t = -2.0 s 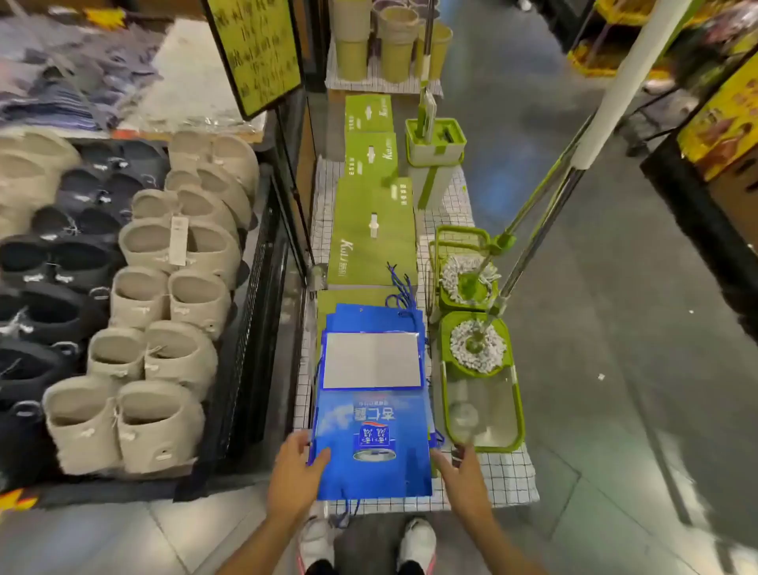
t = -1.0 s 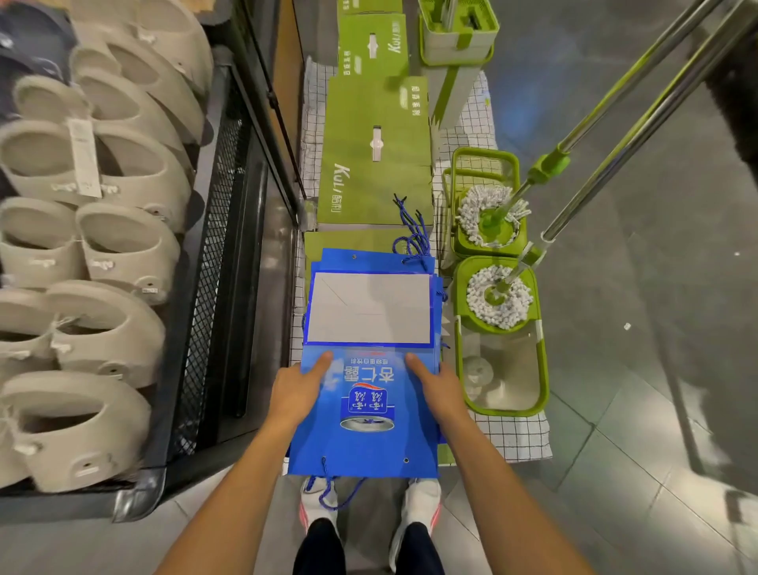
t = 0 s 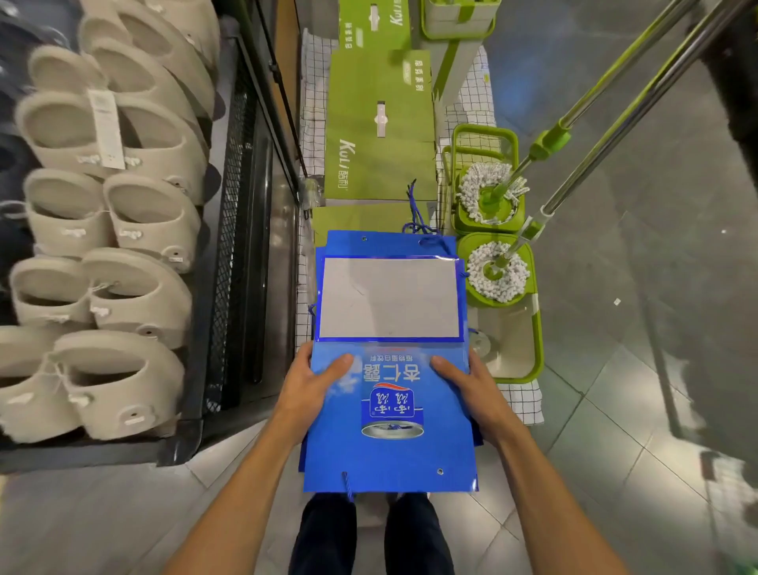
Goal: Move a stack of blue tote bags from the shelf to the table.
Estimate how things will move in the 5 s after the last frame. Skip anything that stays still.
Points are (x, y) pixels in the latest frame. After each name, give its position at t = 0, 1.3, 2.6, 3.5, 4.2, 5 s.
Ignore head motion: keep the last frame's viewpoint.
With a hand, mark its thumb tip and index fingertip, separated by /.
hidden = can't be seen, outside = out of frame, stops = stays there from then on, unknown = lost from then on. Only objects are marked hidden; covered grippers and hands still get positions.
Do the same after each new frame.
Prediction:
stack of blue tote bags: (388, 362) hidden hidden hidden hidden outside

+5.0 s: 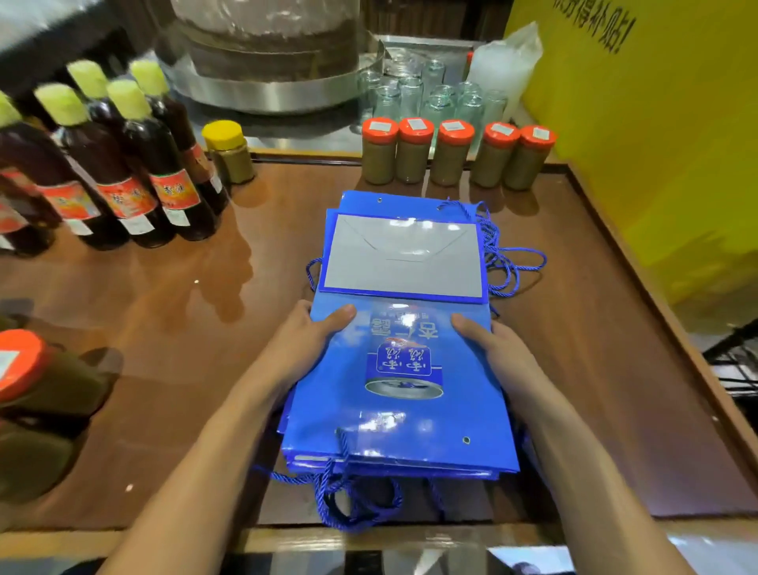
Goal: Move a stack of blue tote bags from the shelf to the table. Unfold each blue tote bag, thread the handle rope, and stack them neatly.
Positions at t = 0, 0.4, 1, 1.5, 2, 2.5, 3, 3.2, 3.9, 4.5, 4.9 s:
stack of blue tote bags: (400, 328) (372, 334) (253, 292) (254, 301) (235, 283) stops
blue tote bag: hidden hidden hidden (259, 278) (366, 320) (498, 387) (534, 386) (534, 390) (531, 432) (514, 419) (501, 418)
blue handle rope: hidden hidden hidden hidden hidden (395, 458) (395, 458) (395, 458) (406, 421) (467, 394) (467, 405)
left hand: (352, 308)/(358, 312) (326, 329)/(329, 331) (194, 274)/(191, 299) (190, 261)/(160, 262) (298, 344)/(289, 310) (399, 412)/(374, 358) (455, 365)/(399, 280) (435, 383)/(389, 332) (397, 421)/(413, 387) (400, 415)/(395, 370) (376, 424)/(368, 394)
right hand: (455, 318)/(443, 320) (428, 319)/(420, 313) (303, 272)/(329, 272) (299, 261)/(347, 269) (429, 295)/(442, 296) (563, 384)/(568, 384) (617, 411)/(651, 390) (609, 426)/(657, 406) (398, 466)/(442, 478) (457, 423)/(472, 437) (462, 446)/(468, 452)

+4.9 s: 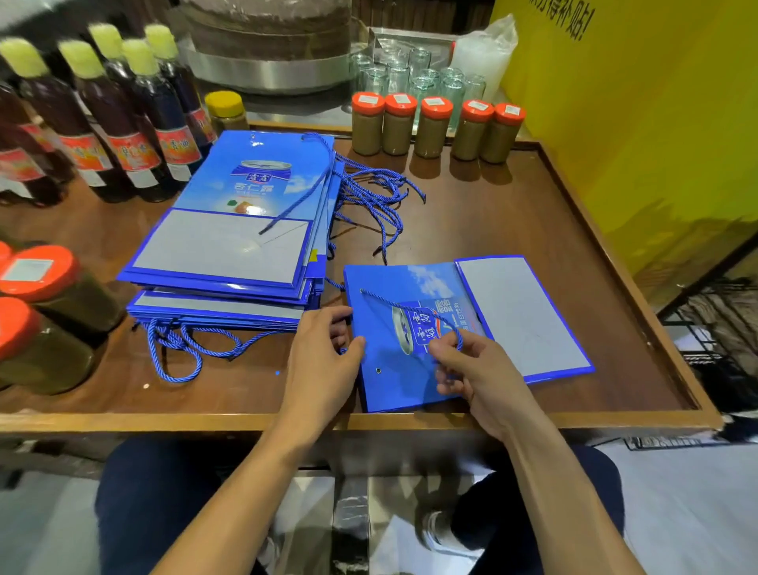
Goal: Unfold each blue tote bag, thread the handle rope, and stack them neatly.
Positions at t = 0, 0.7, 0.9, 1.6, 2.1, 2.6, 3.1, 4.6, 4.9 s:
blue tote bag: (464, 328) (478, 311) stops
blue handle rope: (436, 320) (440, 299) (442, 297) (438, 297) (432, 315) (432, 317) (429, 327) (429, 312) (442, 317)
left hand: (359, 336)/(352, 311) (377, 322)/(375, 298) (377, 323)/(377, 298) (378, 329)/(378, 293) (376, 334)/(378, 289) (377, 336)/(379, 289) (383, 340)/(387, 287) (391, 334)/(394, 315) (391, 346)/(391, 335)
right hand: (429, 343)/(435, 352) (428, 314)/(413, 316) (416, 314)/(414, 315) (419, 312)/(432, 325) (412, 329)/(414, 331) (409, 333)/(412, 335) (403, 337)/(409, 338) (407, 315)/(413, 325) (440, 290)/(420, 320)

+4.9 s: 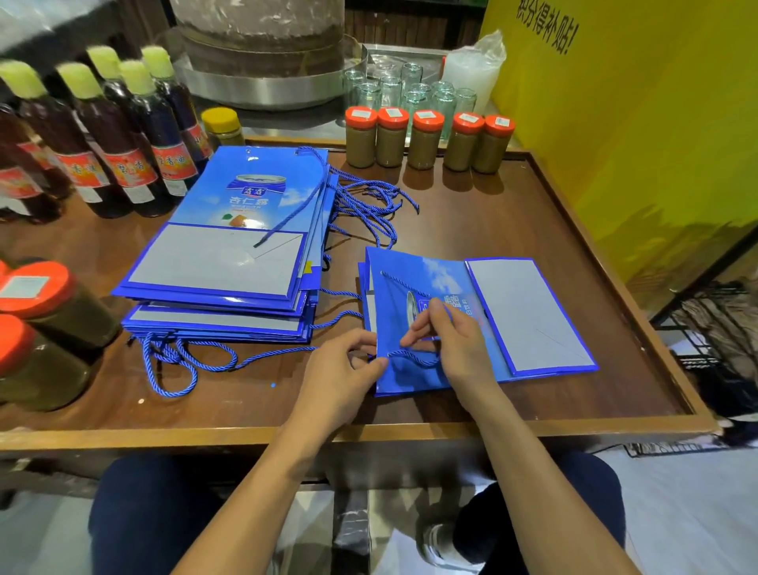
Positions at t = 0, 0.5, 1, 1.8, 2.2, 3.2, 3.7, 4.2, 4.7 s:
blue tote bag: (474, 318) (476, 326) (474, 326) (488, 340) (483, 338) (476, 267) (460, 272) (490, 315) (492, 320)
blue handle rope: (436, 326) (455, 296) (438, 278) (462, 316) (462, 316) hidden hidden hidden hidden
blue handle rope: hidden hidden hidden hidden hidden (365, 390) (365, 390) (365, 390) (382, 397)
left hand: (385, 357)/(385, 345) (379, 355)/(375, 347) (373, 356)/(371, 349) (397, 358)/(384, 304) (402, 392)/(395, 325) (360, 232)/(361, 238) (378, 240)/(384, 250) (396, 280)/(399, 289) (385, 396)/(380, 386)
right hand: (433, 300)/(415, 329) (455, 275)/(440, 276) (440, 266)/(417, 256) (483, 325)/(486, 317) (503, 395)/(545, 332) (602, 288)/(624, 268) (578, 307)/(575, 310) (422, 388)/(425, 368) (449, 341)/(432, 336)

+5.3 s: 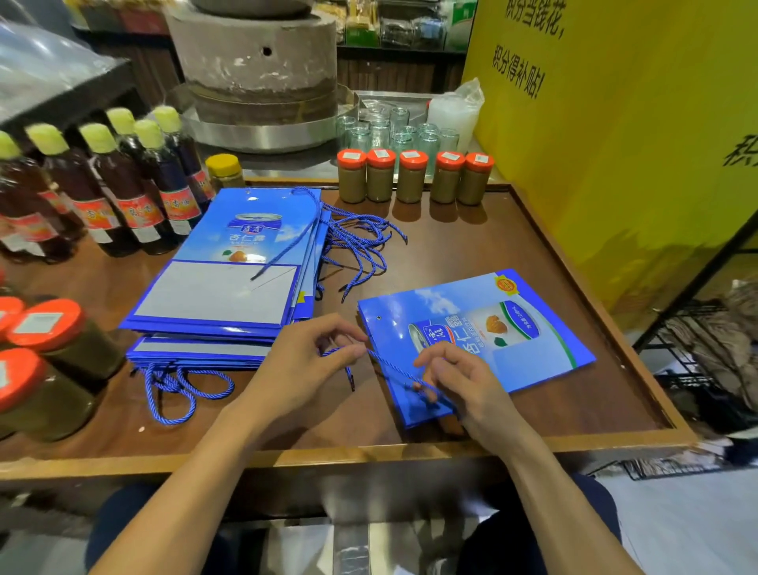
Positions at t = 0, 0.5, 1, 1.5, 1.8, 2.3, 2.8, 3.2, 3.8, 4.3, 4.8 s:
blue handle rope: (385, 364) (389, 364) (413, 342) (435, 321) (445, 329) (439, 320) (430, 327) (431, 322) (423, 323) stops
left hand: (365, 349)/(366, 342) (358, 336)/(358, 324) (360, 331)/(365, 317) (379, 285)/(378, 288) (387, 329)/(367, 334) (393, 306)/(381, 292) (392, 307)/(394, 287) (390, 287)/(401, 278) (403, 301)/(398, 271) (392, 294)/(394, 289) (389, 295)/(392, 292)
right hand: (426, 361)/(419, 371) (409, 346)/(403, 346) (428, 326)/(436, 308) (399, 290)/(396, 292) (411, 287)/(409, 284) (407, 292)/(402, 288) (404, 288)/(404, 289) (406, 281)/(410, 276) (404, 288)/(409, 284) (403, 295)/(402, 292) (396, 297)/(401, 289)

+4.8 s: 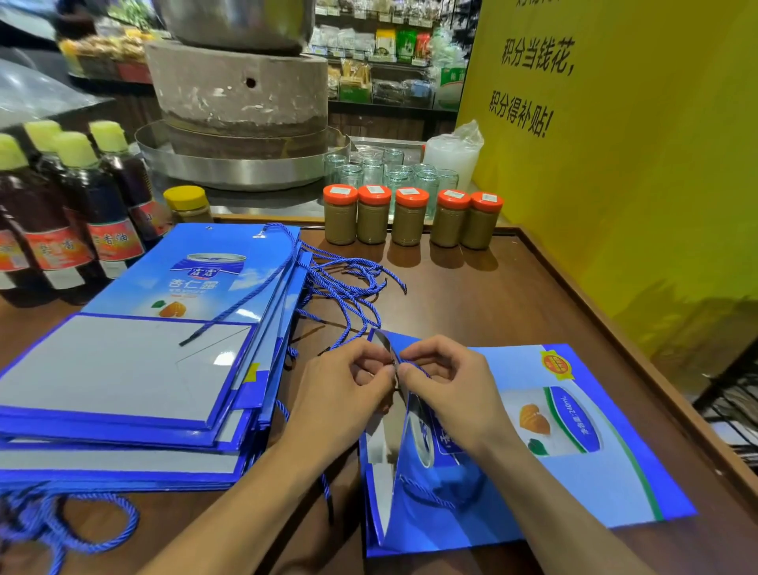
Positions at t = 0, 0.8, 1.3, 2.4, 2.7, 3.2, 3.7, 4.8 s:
blue tote bag: (515, 435) (520, 442) (520, 443) (521, 446) (521, 452) (475, 399) (464, 387) (473, 388)
blue handle rope: (462, 448) (468, 452) (468, 426) (514, 431) (534, 442) stops
left hand: (388, 366)/(392, 363) (370, 356)/(382, 377) (374, 373)/(367, 380) (379, 387)/(389, 350) (406, 398)/(379, 383) (443, 431)/(397, 407) (462, 421)/(436, 369) (410, 489)/(392, 426)
right hand: (398, 370)/(404, 360) (401, 378)/(395, 371) (426, 345)/(426, 343) (488, 383)/(493, 369) (532, 421)/(547, 429) (504, 438)/(516, 418) (496, 414)/(511, 378) (517, 503)/(525, 444)

